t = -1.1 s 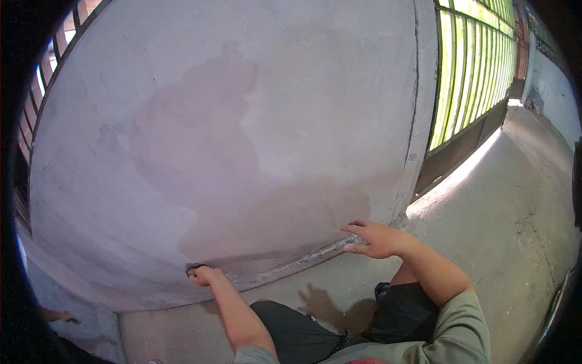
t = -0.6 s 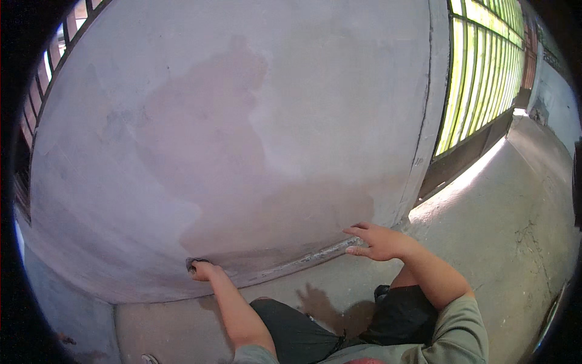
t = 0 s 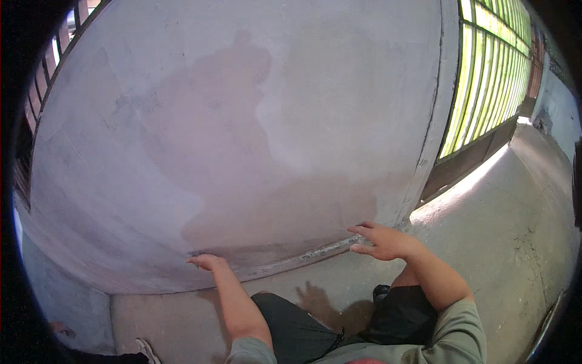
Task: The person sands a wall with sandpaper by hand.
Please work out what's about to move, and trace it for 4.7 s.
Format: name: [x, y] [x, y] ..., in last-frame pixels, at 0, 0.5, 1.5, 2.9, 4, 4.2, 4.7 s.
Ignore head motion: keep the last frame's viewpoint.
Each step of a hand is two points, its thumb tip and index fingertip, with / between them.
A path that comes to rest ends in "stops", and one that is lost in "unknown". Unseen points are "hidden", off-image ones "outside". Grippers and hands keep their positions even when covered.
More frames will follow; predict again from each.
small dark piece of sandpaper: [196, 255] [196, 252] [191, 233] [196, 242] [204, 257] [185, 243] [202, 254]
left hand: [189, 258]/[195, 258] [185, 256]/[192, 251] [186, 235]/[177, 232] [183, 241]/[179, 235] [188, 254]/[198, 257] [198, 240]/[182, 242] [193, 255]/[205, 253]
right hand: [352, 250]/[350, 227] [350, 239]/[343, 217] [376, 274]/[337, 248] [367, 236]/[340, 232] [373, 232]/[349, 229] [365, 232]/[347, 226] [358, 240]/[348, 231]

